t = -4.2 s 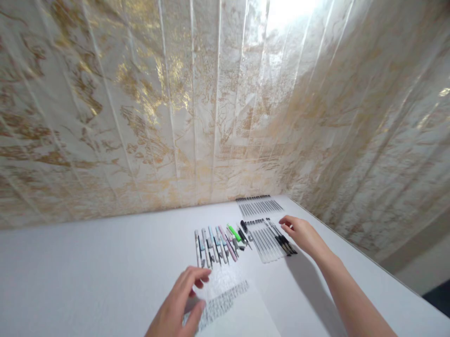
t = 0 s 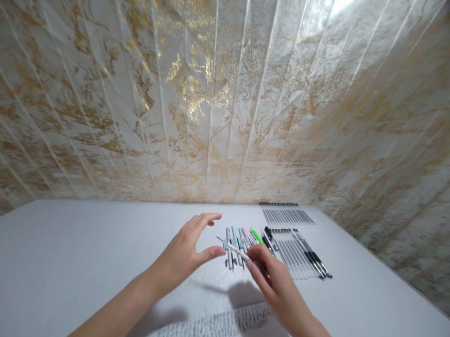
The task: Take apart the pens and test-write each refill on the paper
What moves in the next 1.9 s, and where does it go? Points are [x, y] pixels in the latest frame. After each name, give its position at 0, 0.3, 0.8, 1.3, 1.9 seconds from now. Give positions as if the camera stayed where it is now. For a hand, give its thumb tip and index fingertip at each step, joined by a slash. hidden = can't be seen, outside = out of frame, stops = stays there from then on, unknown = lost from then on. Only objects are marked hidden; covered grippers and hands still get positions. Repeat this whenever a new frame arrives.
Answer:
white pen with grey end: [238, 252] [253, 239] [242, 250] stops
left hand: [221, 247]/[221, 229] [224, 269]/[228, 261] [222, 256]/[224, 257] [227, 257]/[228, 256] [222, 251]/[223, 249]
right hand: [249, 262]/[248, 264] [258, 247]/[258, 251] [256, 256]/[254, 258] [255, 259]/[251, 263] [261, 246]/[261, 268]

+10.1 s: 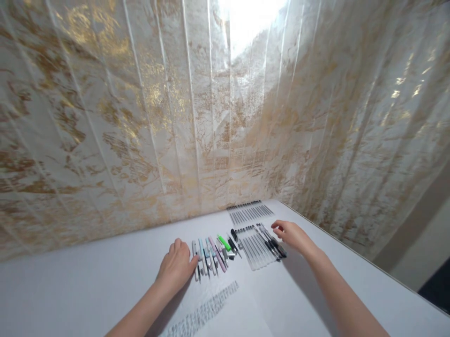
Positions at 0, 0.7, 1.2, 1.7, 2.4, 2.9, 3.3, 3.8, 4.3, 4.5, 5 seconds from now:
white patterned pen: [195, 258] [199, 269] [225, 267] [221, 273] [220, 277] [211, 292] [234, 259] [222, 271] [220, 275] [220, 277] [223, 267]
black ink refill: [198, 269] [195, 274] [192, 277] [180, 287] [182, 290] hidden hidden hidden hidden hidden hidden
left hand: [192, 255]/[189, 258] [192, 269]/[191, 279] [187, 263]/[187, 269] [166, 292]/[168, 300] [169, 293]/[170, 302] [188, 288]/[190, 294] [194, 273]/[200, 279] [195, 262]/[193, 267] [203, 273]/[202, 278] [202, 275]/[201, 279] [199, 274]/[198, 276]
right hand: [275, 230]/[271, 230] [210, 275]/[203, 275] [237, 276]/[231, 274] [235, 274]/[232, 277] [235, 276]/[232, 279] [229, 289]/[226, 292] [239, 261]/[239, 271] [234, 277]/[232, 280] [234, 276]/[232, 283] [235, 273]/[234, 283] [238, 266]/[238, 271]

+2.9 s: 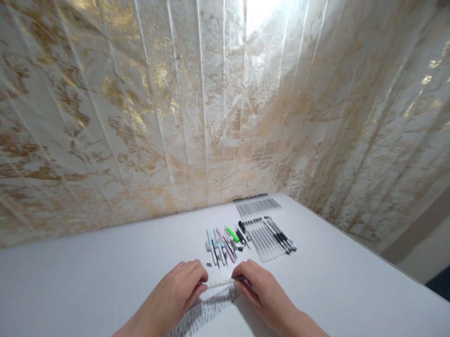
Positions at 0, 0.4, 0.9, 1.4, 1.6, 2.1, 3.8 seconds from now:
white patterned pen: [224, 282] [247, 250] [234, 262] [232, 266] [232, 268] [236, 258] [283, 288]
small silver pen tip: [208, 264] [209, 261] [206, 256] [214, 265] [214, 266] [212, 261] [252, 291]
left hand: [200, 276]/[202, 282] [204, 262]/[211, 268] [206, 252]/[204, 256] [215, 263]/[214, 268] [214, 265]/[213, 268] [211, 263]/[209, 265] unknown
right hand: [241, 279]/[237, 281] [251, 253]/[250, 262] [246, 268]/[244, 270] [246, 267]/[244, 274] [247, 264]/[246, 273] [250, 258]/[250, 262] [256, 292]/[259, 301]

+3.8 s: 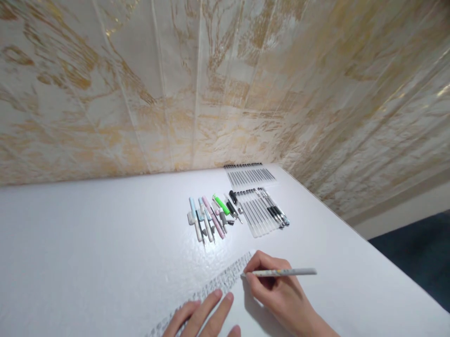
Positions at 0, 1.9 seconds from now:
white patterned pen: [281, 272] [292, 265]
small silver pen tip: [243, 274] [247, 252]
right hand: [248, 276]/[250, 286] [263, 254]/[255, 259]

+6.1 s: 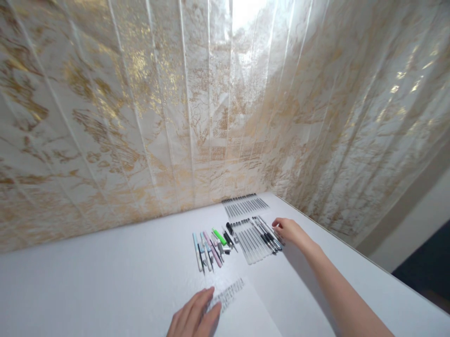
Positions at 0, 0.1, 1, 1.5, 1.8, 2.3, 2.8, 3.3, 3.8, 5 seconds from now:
light blue and white pen: [197, 252] [197, 252] [208, 250] [225, 246] [226, 242] [217, 260] [219, 261] [223, 265] [226, 256] [230, 274]
black ink refill: [202, 261] [202, 261] [202, 261] [202, 259] [192, 256] [164, 287] [169, 290] [168, 292] [202, 261] hidden
right hand: [271, 227]/[273, 227] [271, 224]/[272, 225] [218, 260]/[205, 259] [234, 245]/[229, 250] [232, 245]/[233, 251] [225, 257]/[217, 261] [227, 257]/[220, 262] [223, 260]/[219, 264] [228, 256]/[224, 260] [237, 269]/[233, 271]

